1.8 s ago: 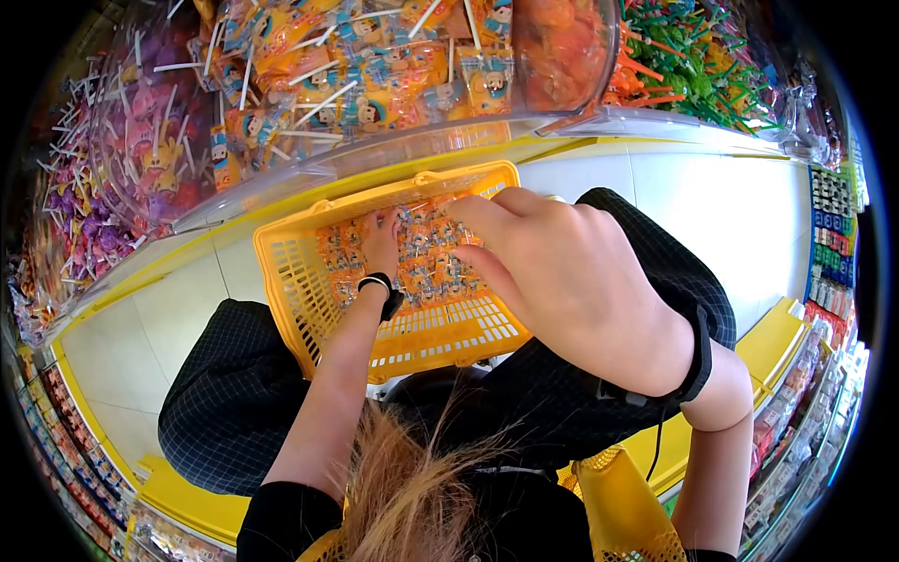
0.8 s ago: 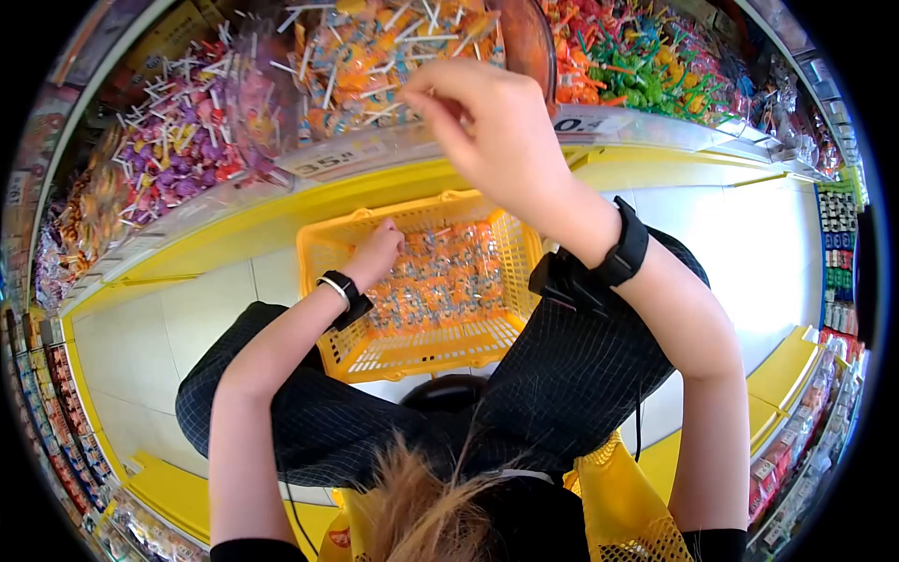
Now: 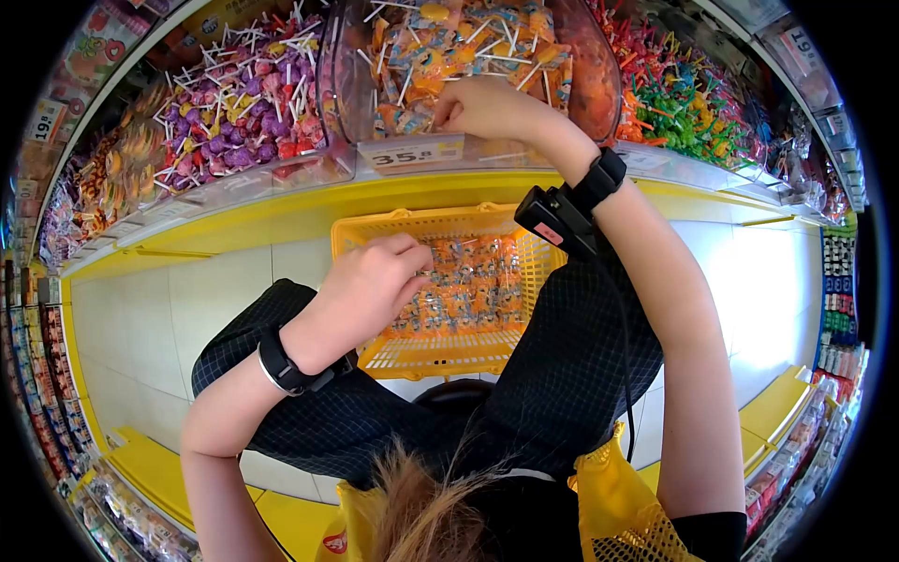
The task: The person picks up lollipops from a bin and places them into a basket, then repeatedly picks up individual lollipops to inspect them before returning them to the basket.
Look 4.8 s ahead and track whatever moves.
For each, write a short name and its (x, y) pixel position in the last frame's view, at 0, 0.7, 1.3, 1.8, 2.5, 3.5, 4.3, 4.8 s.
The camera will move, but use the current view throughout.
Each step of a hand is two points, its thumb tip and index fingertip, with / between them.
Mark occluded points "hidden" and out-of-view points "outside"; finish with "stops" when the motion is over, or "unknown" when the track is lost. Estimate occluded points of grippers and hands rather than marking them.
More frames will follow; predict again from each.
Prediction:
yellow lollipop in orange cartoon wrapper: hidden (477, 111) (493, 109) (530, 144) (506, 200) (486, 213) (476, 224) (477, 230)
left hand: (419, 280)/(421, 266) (430, 274)/(430, 265) (438, 261)/(443, 253) (469, 227)/(497, 209) (480, 220)/(489, 171) (468, 222)/(468, 217) (450, 223)/(448, 225) (457, 231)/(432, 239)
right hand: (448, 125)/(445, 116) (461, 127)/(489, 127) (485, 116)/(491, 110) (546, 127)/(548, 133) (515, 184)/(512, 184) (488, 193)/(478, 184) (478, 201)/(470, 196) (476, 205)/(470, 199)

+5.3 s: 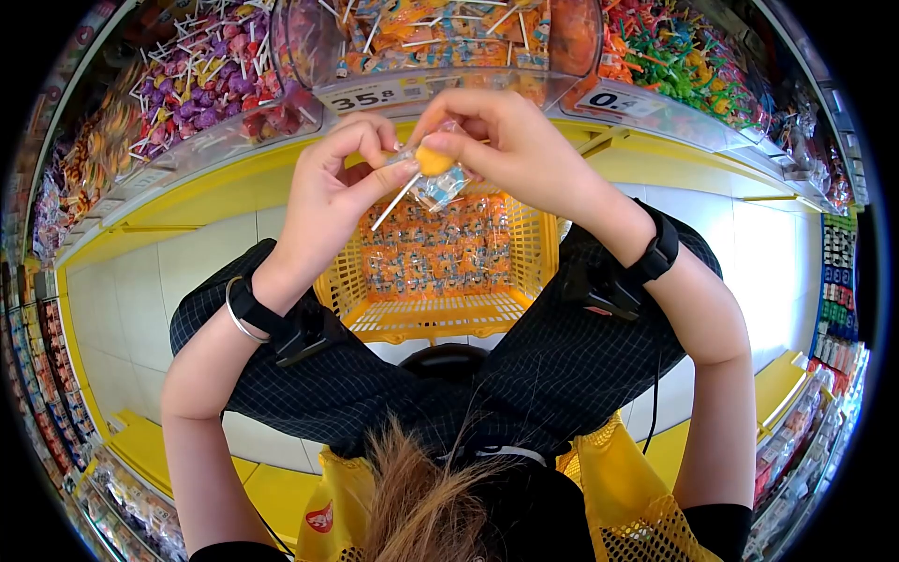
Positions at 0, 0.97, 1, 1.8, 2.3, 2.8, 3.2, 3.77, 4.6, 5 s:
yellow lollipop in orange cartoon wrapper: (434, 166) (433, 171) (433, 171) (443, 149) (444, 144) (453, 153) (400, 153) (381, 146) (377, 161) (380, 166)
left hand: (413, 168)/(374, 173) (409, 170)/(363, 179) (409, 170)/(363, 180) (388, 150)/(369, 155) (381, 137)/(387, 149) (422, 187)/(431, 144) (407, 163)/(406, 133) (354, 117)/(374, 111) (350, 122)/(368, 118) (361, 129)/(373, 126)
right hand: (432, 139)/(428, 137) (431, 145)/(430, 141) (431, 145)/(430, 141) (450, 119)/(445, 113) (450, 118)/(451, 82) (444, 127)/(435, 114) (433, 122)/(420, 130) (424, 161)/(423, 196) (410, 193)/(409, 227) (414, 196)/(424, 230)

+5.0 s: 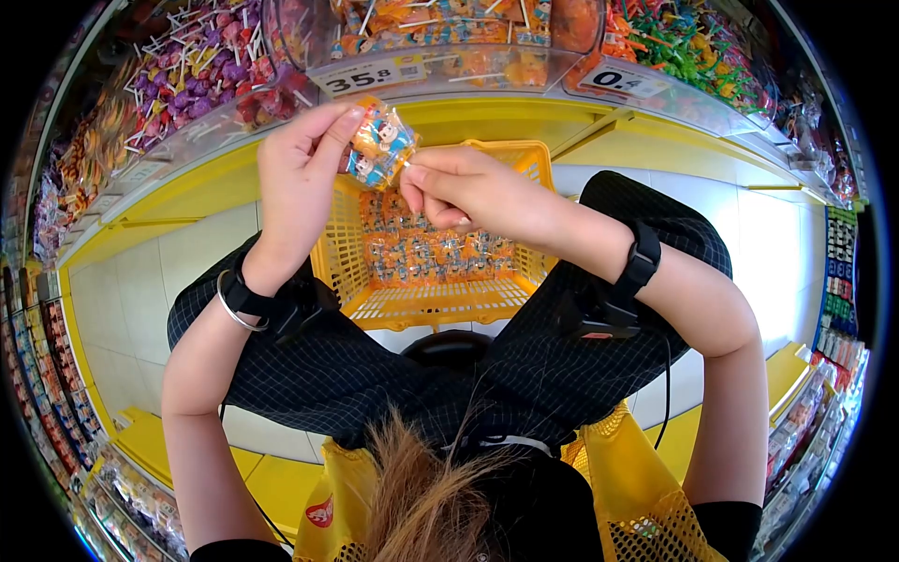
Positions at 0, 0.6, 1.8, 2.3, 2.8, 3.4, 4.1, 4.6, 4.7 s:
yellow lollipop in orange cartoon wrapper: (377, 145) (374, 140) (443, 198) (443, 189) hidden hidden hidden hidden hidden
yellow lollipop in orange cartoon wrapper: hidden hidden hidden hidden hidden hidden (461, 15) outside (418, 15)
left hand: (356, 107)/(368, 104) (344, 99)/(365, 99) (453, 190)/(449, 190) (452, 187)/(444, 190) (474, 227)/(463, 227) (423, 269)/(428, 260) (435, 265)/(435, 259) (397, 167)/(419, 168) (377, 144)/(402, 137)
right hand: (412, 175)/(423, 210) (414, 155)/(426, 195) (582, 60)/(579, 58) (591, 68)/(581, 57) (506, 13)/(494, 3) (474, 34)/outside (474, 22)/outside outside outside

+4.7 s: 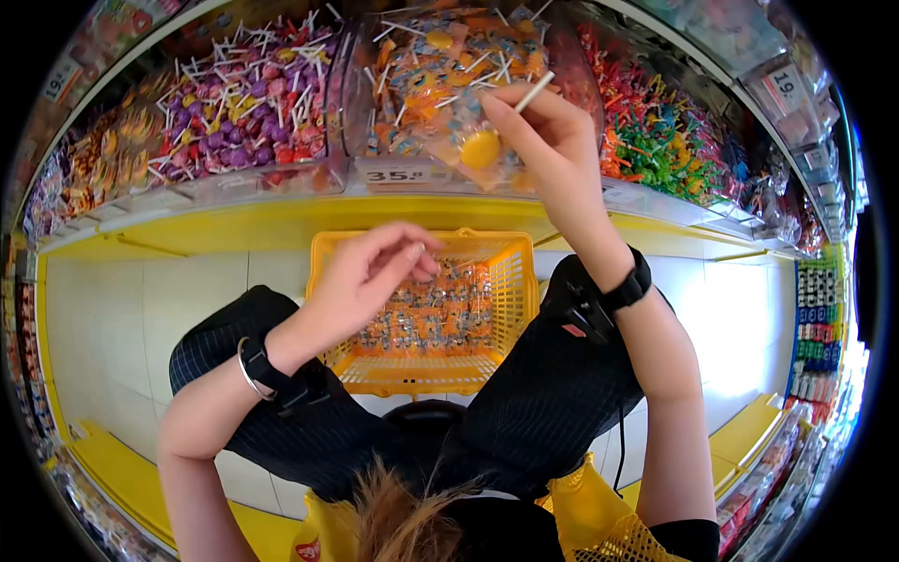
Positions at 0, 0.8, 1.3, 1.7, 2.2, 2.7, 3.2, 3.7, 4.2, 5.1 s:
yellow lollipop in orange cartoon wrapper: (479, 148) (435, 219) (430, 226) (422, 225) (421, 263) (412, 255) (410, 256) (413, 260) (411, 260) (411, 251)
left hand: (420, 241)/(437, 237) (404, 207)/(407, 219) (396, 213)/(406, 224) (387, 208)/(401, 215) (381, 201)/(423, 209) (406, 248)/(407, 200) (408, 247)/(397, 198) (414, 251)/(402, 215) (410, 253)/(398, 218) (401, 242)/(389, 206)
right hand: (498, 109)/(483, 106) (452, 232)/(440, 216) (448, 239)/(439, 226) (448, 237)/(435, 224) (467, 238)/(438, 228) (460, 218)/(447, 211) (438, 252)/(434, 234) (417, 285)/(429, 244) (421, 276)/(443, 269) (429, 264)/(441, 263)

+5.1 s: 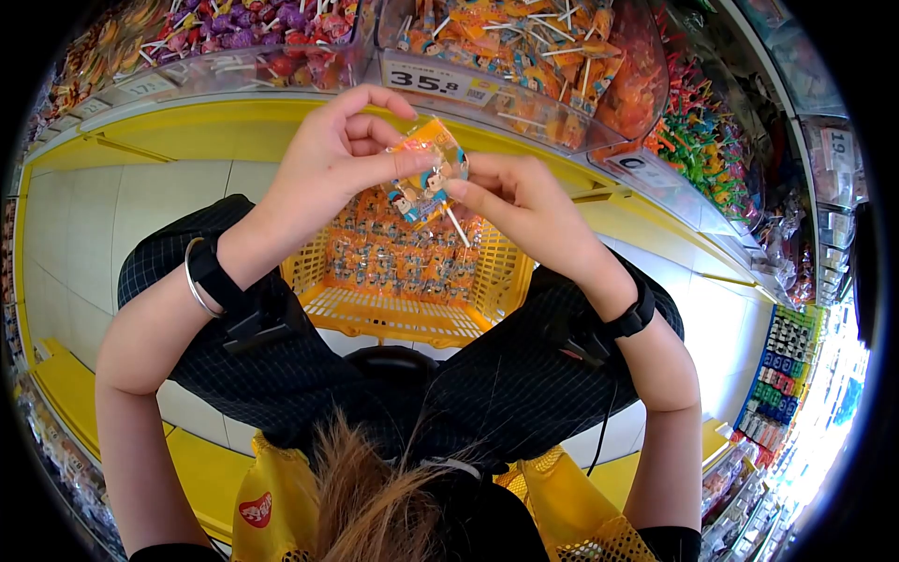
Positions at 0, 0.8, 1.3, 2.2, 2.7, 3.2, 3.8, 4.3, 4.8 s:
yellow lollipop in orange cartoon wrapper: (426, 173) (429, 187) (423, 177) (422, 165) (434, 173) (505, 195) (527, 208) (467, 237) (455, 227)
left hand: (417, 158)/(410, 114) (421, 176)/(413, 131) (418, 161)/(410, 113) (417, 147)/(412, 105) (431, 157)/(426, 145) (483, 184)/(482, 182) (492, 198)/(501, 199) (472, 228)/(470, 233) (447, 230)/(439, 227)
right hand: (444, 192)/(456, 196) (442, 198)/(476, 206) (447, 188)/(465, 194) (461, 187)/(461, 191) (470, 188)/(462, 182) (534, 191)/(538, 183) (555, 202)/(563, 195) (612, 207)/(609, 195) (635, 237)/(639, 230)

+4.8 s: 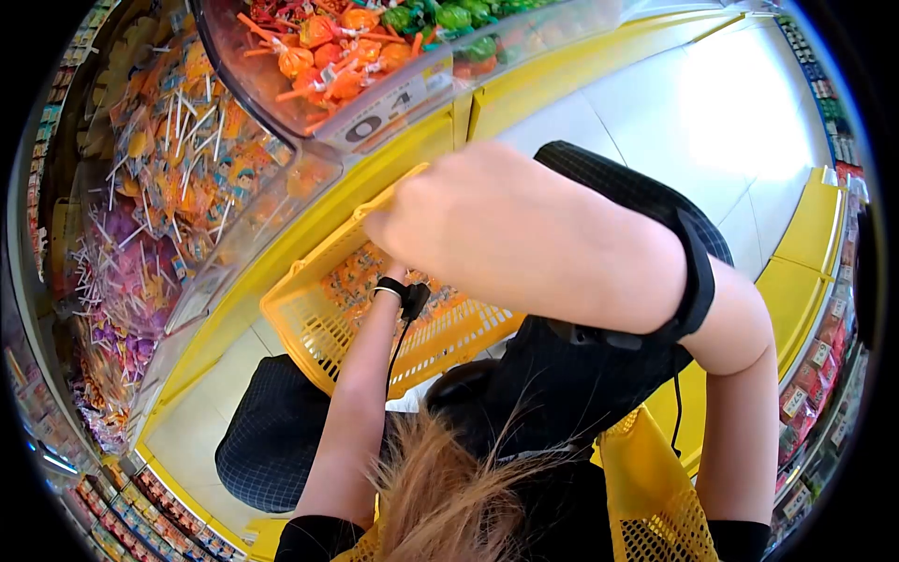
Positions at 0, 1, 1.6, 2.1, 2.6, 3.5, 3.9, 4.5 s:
yellow lollipop in orange cartoon wrapper: hidden hidden hidden hidden (232, 171) (139, 284) (225, 348) (235, 348)
left hand: (420, 238)/(413, 239) (404, 234)/(400, 246) (291, 349)/(281, 348) (227, 373)/(221, 362) (255, 376)/(248, 370) (231, 357)/(216, 330) (224, 363)/(214, 339) (227, 354)/(216, 339)
right hand: (432, 237)/(428, 225) (405, 210)/(399, 199) (195, 253)/(205, 235) (226, 183)/(206, 176) (250, 199)/(211, 168) (132, 282)/(130, 260) (208, 346)/(221, 310) (245, 344)/(256, 332)

